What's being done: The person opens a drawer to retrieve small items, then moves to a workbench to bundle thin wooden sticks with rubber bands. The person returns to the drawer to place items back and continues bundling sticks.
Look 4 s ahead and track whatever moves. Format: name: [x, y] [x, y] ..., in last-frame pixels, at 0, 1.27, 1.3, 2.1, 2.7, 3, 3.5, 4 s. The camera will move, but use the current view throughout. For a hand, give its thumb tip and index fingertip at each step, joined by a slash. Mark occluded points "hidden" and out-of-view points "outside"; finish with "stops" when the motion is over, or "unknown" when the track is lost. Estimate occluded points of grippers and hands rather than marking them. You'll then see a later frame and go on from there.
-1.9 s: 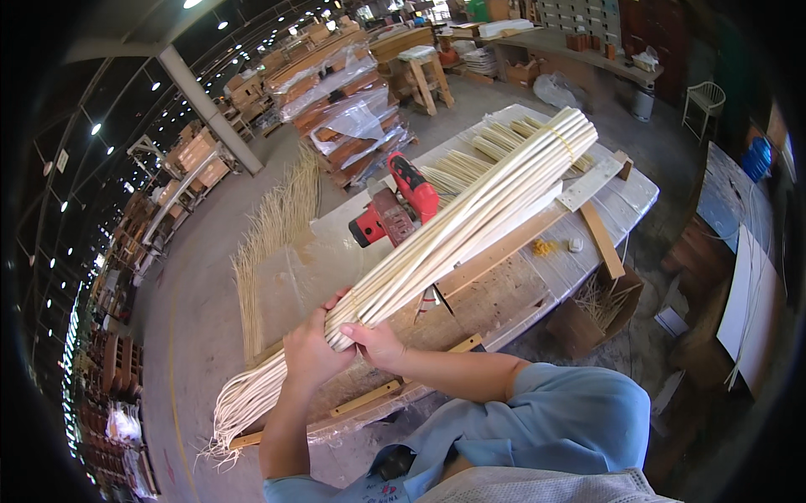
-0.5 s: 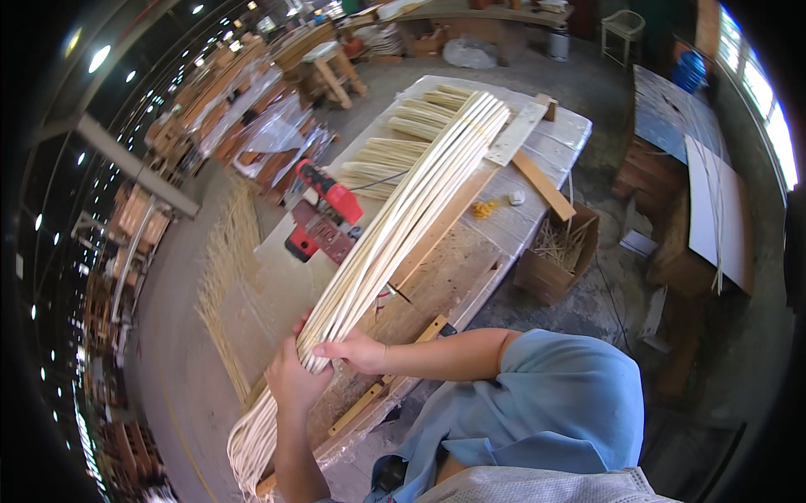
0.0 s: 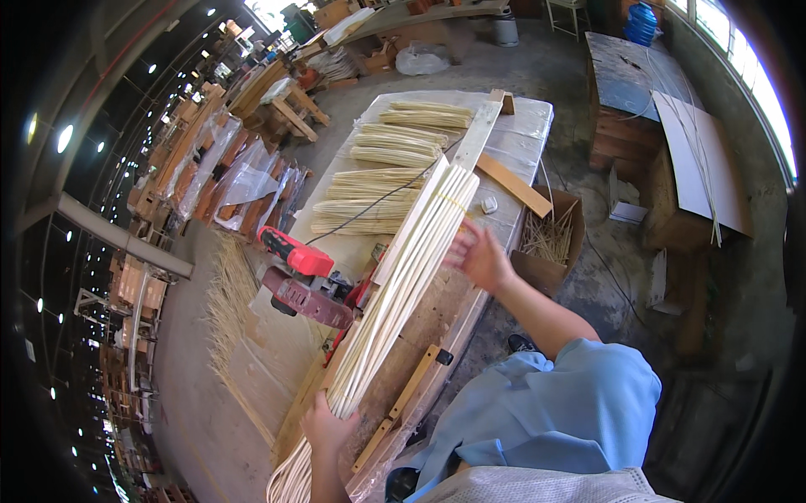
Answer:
long bundle of thin pale sticks: [369, 346] [398, 314] [398, 312] [414, 301] [414, 301] [403, 305] [445, 276] [467, 255]
left hand: [354, 412]/[325, 392] [475, 274]/[448, 258] [476, 274]/[450, 260] [478, 280]/[455, 264] [480, 282]/[458, 270] [469, 279]/[443, 266] [460, 262]/[439, 243] [544, 224]/[537, 217]
right hand: [489, 225]/[457, 218] [480, 218]/[460, 244] [482, 218]/[461, 248] [455, 229]/[459, 256] [459, 229]/[462, 255] [465, 221]/[464, 240] [542, 234]/[546, 247] [597, 221]/[598, 230]

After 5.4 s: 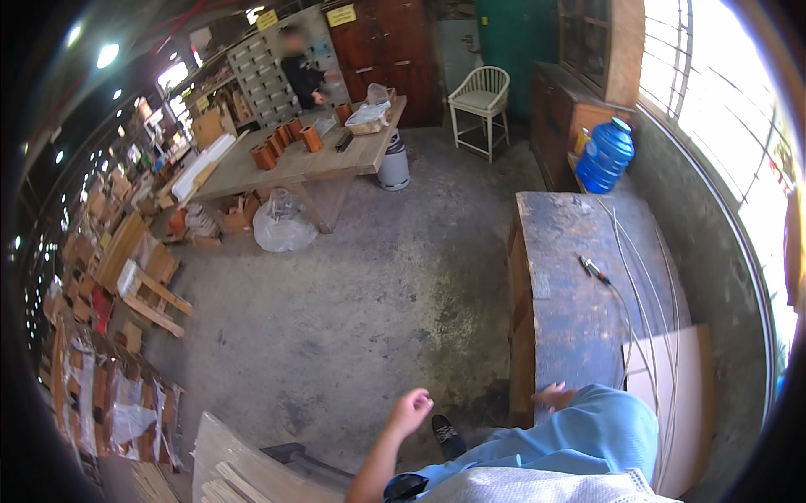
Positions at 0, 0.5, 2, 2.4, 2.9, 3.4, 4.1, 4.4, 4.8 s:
red-brown wooden cabinet door: [366, 86] [366, 86] [366, 86] [366, 86] [366, 87] [360, 83] [341, 82] stops
left hand: [434, 401]/[429, 392] [425, 296]/[420, 295] [423, 101]/[424, 103] [402, 90]/[402, 92] [377, 99]/[377, 103] [362, 87]/[360, 91] [336, 91]/[333, 93] stops
right hand: [525, 400]/[552, 390] [489, 330]/[498, 344] [457, 107]/[458, 111] [414, 101]/[416, 103] [378, 91]/[381, 97] [374, 95]/[375, 97] [374, 74]/[373, 80] [372, 76]/[373, 84] [368, 80]/[368, 85]

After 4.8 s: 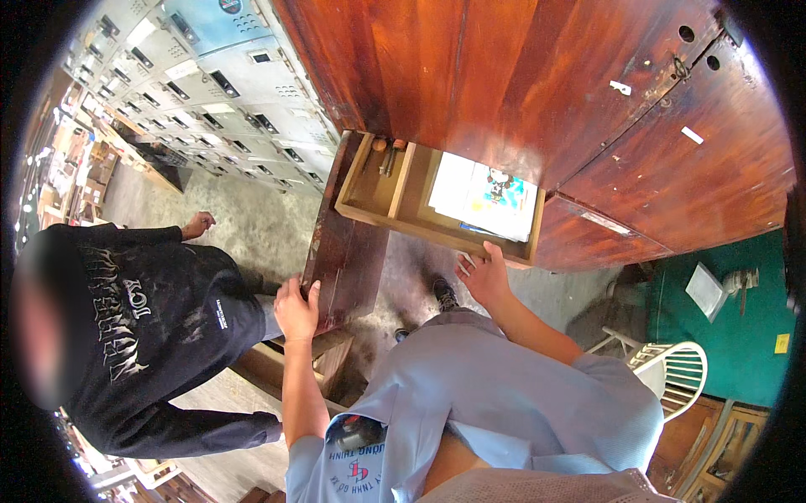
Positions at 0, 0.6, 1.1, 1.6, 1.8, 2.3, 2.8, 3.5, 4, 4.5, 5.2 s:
red-brown wooden cabinet door: [343, 245] [321, 222] stops
wooden drawer with divider: [441, 195] [432, 225] [432, 221] [432, 221] [432, 221] [432, 221] [432, 221] [424, 223] stops
red and black handled screwdriver: [397, 148] [384, 183] [384, 184] [384, 184] [384, 184] [384, 184] [384, 184] [380, 235] [386, 229] stops
bunch of long metal drill bits: [387, 160] [376, 181] stops
left hand: [315, 284]/[298, 274] [364, 280]/[366, 267] [378, 253]/[377, 246] [371, 215]/[364, 218] [373, 221]/[364, 223] [367, 245]/[355, 244] [368, 246]/[361, 247] [367, 248]/[359, 243] [379, 223]/[372, 215] [375, 234]/[377, 224] [348, 205]/[361, 206]
right hand: [486, 242]/[475, 244] [475, 298]/[462, 292] [467, 337]/[456, 334] [471, 282]/[464, 287] [470, 273]/[462, 276] [465, 266]/[458, 269] [450, 259]/[448, 253] [382, 244]/[380, 216] [404, 199]/[395, 187] [385, 166]/[383, 169] [350, 190]/[353, 195]

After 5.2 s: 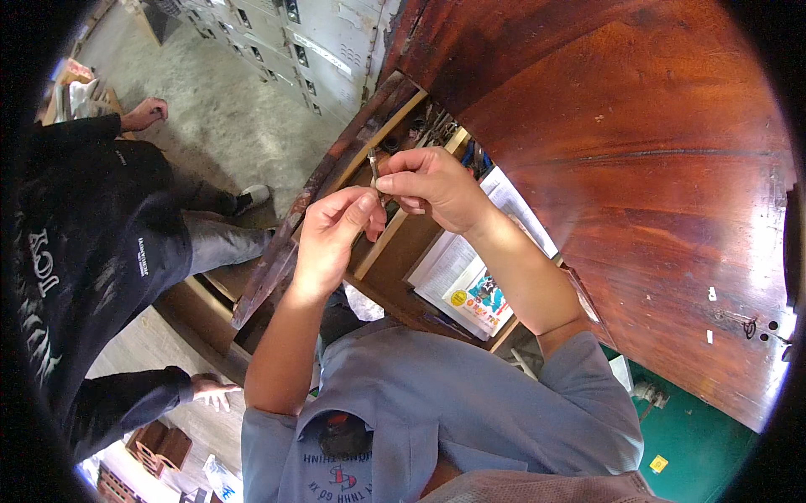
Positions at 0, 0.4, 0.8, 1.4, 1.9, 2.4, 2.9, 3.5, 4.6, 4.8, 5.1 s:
short metal drill bit: [375, 174] [278, 191] [199, 212] [145, 74] stops
bunch of long metal drill bits: [407, 166] [407, 166] [407, 166] [407, 166] [407, 166] [423, 154] [415, 155] [415, 142] stops
left hand: [369, 199]/[383, 204] [268, 222]/[299, 223] [179, 247]/[197, 243] [163, 245]/[174, 250] [227, 217]/[253, 214] [385, 201]/[385, 192] [391, 201]/[386, 187] [394, 196]/[388, 179] [385, 200]/[374, 198] [388, 201]/[377, 196] [392, 196]/[383, 190]
right hand: [382, 180]/[379, 183] [397, 176]/[376, 177] [419, 195]/[402, 198] [421, 200]/[404, 203] [409, 204]/[414, 186] [415, 199]/[422, 162] [431, 191]/[435, 161] [438, 181]/[436, 148] [426, 198]/[429, 141] [430, 204]/[437, 145] [419, 195]/[432, 126]

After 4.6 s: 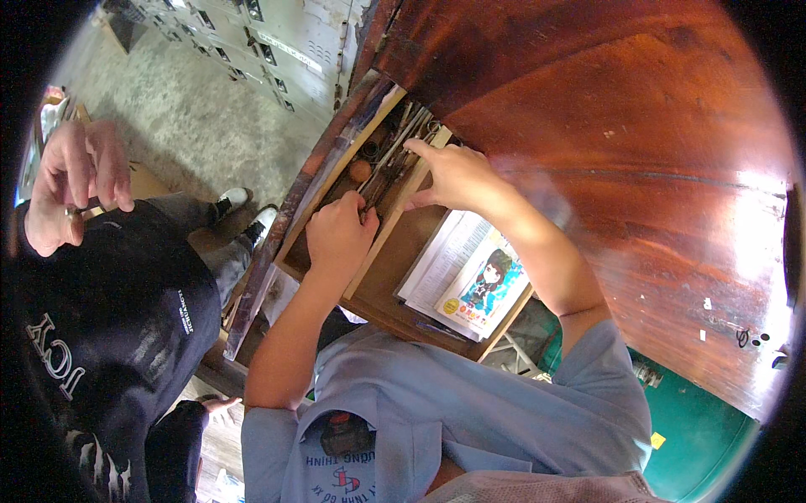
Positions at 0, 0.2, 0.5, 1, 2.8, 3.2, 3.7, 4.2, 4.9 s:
thin metal drill bit: hidden hidden hidden hidden hidden hidden [366, 315] [338, 349] [268, 293]
bunch of long metal drill bits: [394, 151] [397, 152] [396, 150] [401, 148] [379, 162] stops
left hand: [369, 212]/[357, 210] [373, 212]/[361, 208] [377, 206]/[366, 200] [384, 194]/[375, 188] [325, 251]/[320, 244] [326, 244]/[323, 241] [363, 314]/[353, 310] [346, 351]/[332, 349] [215, 288]/[234, 263]
right hand: [413, 208]/[413, 143] [418, 213]/[422, 148] [405, 206]/[415, 128] [408, 202]/[433, 135] [388, 229]/[425, 139] unknown

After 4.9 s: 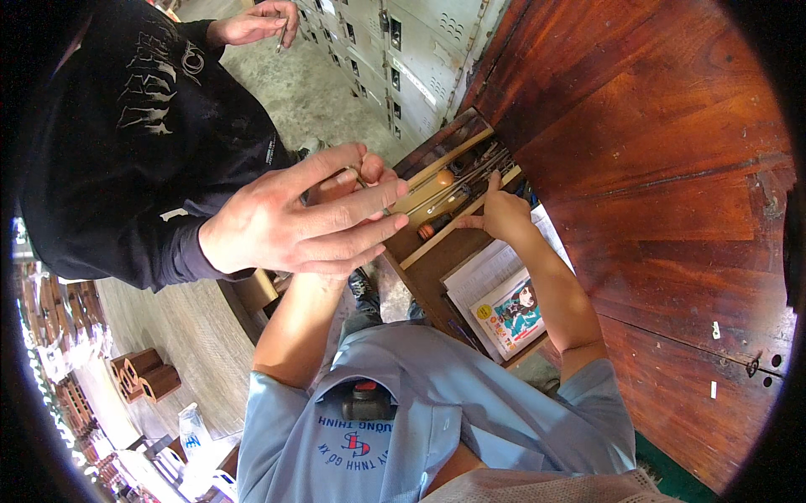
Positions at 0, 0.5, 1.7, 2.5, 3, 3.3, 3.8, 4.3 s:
thin metal drill bit: [366, 187] [330, 154] [232, 133] hidden hidden hidden hidden hidden
left hand: [334, 168]/[358, 157] [312, 153]/[332, 153] [212, 143]/[224, 140] [411, 225]/[407, 221] [444, 230]/[437, 217] [432, 217]/[425, 210] [262, 411]/[268, 417] [260, 398]/[267, 401]

